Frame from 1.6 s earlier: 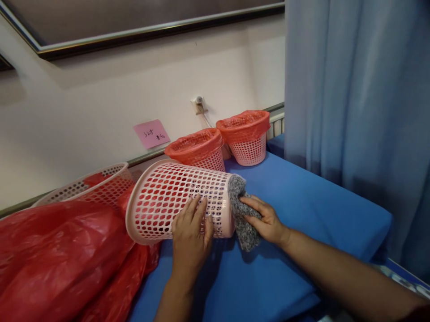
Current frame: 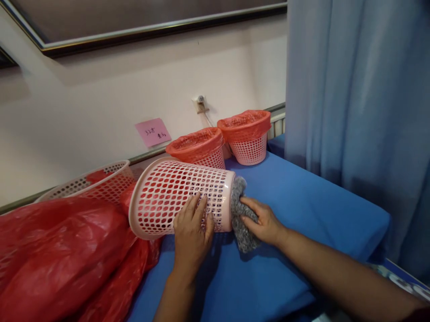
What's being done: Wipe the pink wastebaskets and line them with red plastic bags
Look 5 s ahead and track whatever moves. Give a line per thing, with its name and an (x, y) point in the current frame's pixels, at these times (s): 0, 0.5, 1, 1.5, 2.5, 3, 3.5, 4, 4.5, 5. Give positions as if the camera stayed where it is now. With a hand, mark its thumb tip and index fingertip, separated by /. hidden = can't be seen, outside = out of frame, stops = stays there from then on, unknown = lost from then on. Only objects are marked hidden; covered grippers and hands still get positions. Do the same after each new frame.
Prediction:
pink perforated wastebasket: (183, 199) (183, 199) (183, 199) (184, 199) (183, 197) (182, 199) (183, 199) (183, 197) (193, 218) (198, 215)
gray cleaning cloth: (242, 216) (247, 199) (247, 205) (250, 233) (248, 226) (245, 222) (242, 223) (249, 224) (257, 212) (257, 203)
left hand: (208, 213)/(208, 198) (209, 214)/(208, 198) (209, 215)/(207, 197) (209, 215)/(208, 198) (209, 215)/(206, 198) (210, 215)/(207, 199) (209, 216)/(208, 199) (196, 218)/(189, 200) (159, 251)/(161, 243) unknown
right hand: (244, 217)/(236, 203) (246, 198)/(245, 184) (249, 206)/(242, 191) (243, 225)/(242, 224) (247, 223)/(237, 215) (240, 214)/(235, 207) (236, 217)/(234, 201) (246, 217)/(240, 211) (249, 204)/(245, 196) (255, 197)/(252, 192)

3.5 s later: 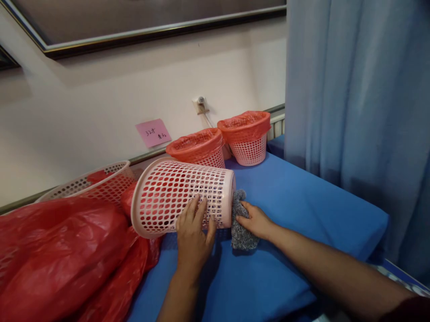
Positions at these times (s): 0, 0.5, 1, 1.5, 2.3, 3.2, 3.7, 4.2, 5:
pink perforated wastebasket: (183, 199) (184, 196) (193, 218) (199, 215) (206, 212) (217, 211) (209, 213) (210, 209) (211, 206)
gray cleaning cloth: (242, 223) (249, 224) (257, 212) (257, 203) (286, 187) (219, 267) (223, 262) (229, 251) (241, 236)
left hand: (209, 216)/(208, 199) (196, 217)/(189, 200) (160, 250)/(161, 242) unknown
right hand: (236, 217)/(234, 202) (246, 217)/(240, 211) (249, 204)/(245, 196) (255, 197)/(252, 192) (291, 181)/(287, 180) (228, 278)/(208, 256) (225, 277)/(205, 254) (225, 254)/(214, 237) (249, 242)/(233, 231)

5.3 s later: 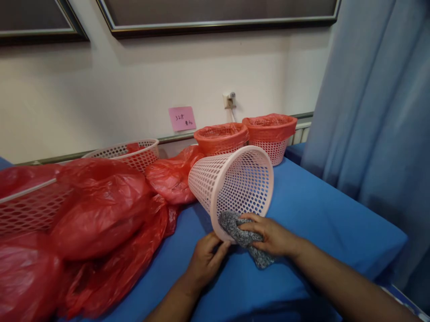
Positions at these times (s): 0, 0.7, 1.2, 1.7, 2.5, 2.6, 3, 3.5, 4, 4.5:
gray cleaning cloth: (244, 235) (256, 212) (245, 230) (246, 231) (261, 204) (256, 208) (257, 209) (258, 210) (254, 215) (250, 218)
left hand: (229, 241)/(234, 245) (218, 235)/(215, 232) (233, 240)/(236, 243) (236, 243)/(241, 247) (219, 233)/(219, 244) (226, 235)/(225, 244) (226, 236)/(227, 243) (229, 237)/(230, 243) (232, 239)/(233, 246) (235, 240)/(235, 250)
right hand: (255, 244)/(237, 229) (267, 218)/(255, 206) (256, 237)/(240, 223) (254, 242)/(238, 226) (271, 213)/(260, 199) (267, 217)/(256, 204) (270, 217)/(258, 203) (271, 216)/(258, 205) (271, 219)/(256, 209) (270, 226)/(250, 219)

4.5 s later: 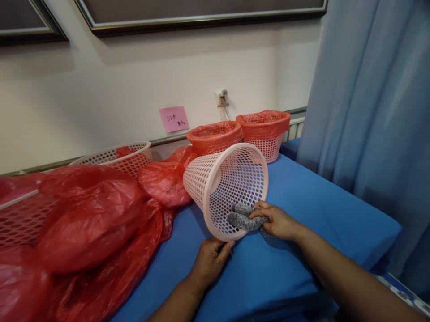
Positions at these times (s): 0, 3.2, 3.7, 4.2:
gray cleaning cloth: (247, 218) (247, 213) (246, 214) (248, 208)
right hand: (267, 225)/(247, 219) (268, 216)/(251, 211) (265, 222)/(248, 218) (267, 220)/(250, 215)

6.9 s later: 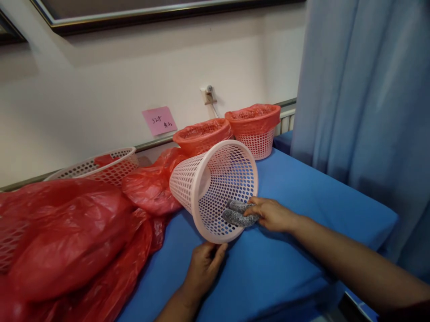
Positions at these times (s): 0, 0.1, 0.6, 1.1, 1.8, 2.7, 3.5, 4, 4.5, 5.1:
gray cleaning cloth: (241, 215) (242, 213) (240, 214) (240, 211) (240, 208) (240, 217) (241, 211) (240, 216) (241, 210) (251, 184)
left hand: (226, 244)/(227, 250) (226, 245)/(228, 254) (229, 246)/(228, 257) (223, 245)/(224, 251) (225, 244)/(228, 242) (232, 248)/(232, 256) (226, 244)/(231, 243) (229, 244)/(230, 251) (221, 243)/(222, 248) (201, 244)/(205, 249)
right hand: (261, 221)/(244, 219) (261, 214)/(244, 209) (260, 220)/(243, 217) unknown

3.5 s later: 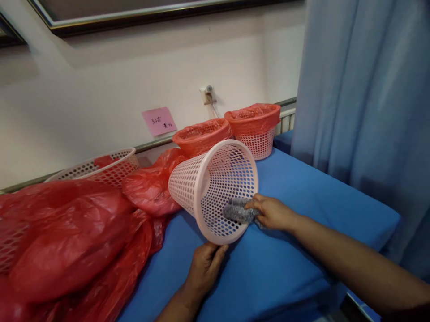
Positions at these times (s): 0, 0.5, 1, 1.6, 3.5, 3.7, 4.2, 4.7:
gray cleaning cloth: (241, 212) (240, 216) (241, 210) (251, 184) (170, 233) (194, 153) (256, 215) (185, 226)
left hand: (226, 245)/(230, 245) (229, 246)/(230, 253) (220, 245)/(221, 249) (200, 246)/(205, 250) unknown
right hand: (261, 214)/(245, 208) (260, 222)/(242, 217) (262, 216)/(245, 210) (266, 196)/(254, 185) (197, 241)/(181, 239) (219, 169)/(202, 155) (258, 219)/(254, 211) (214, 250)/(188, 232)

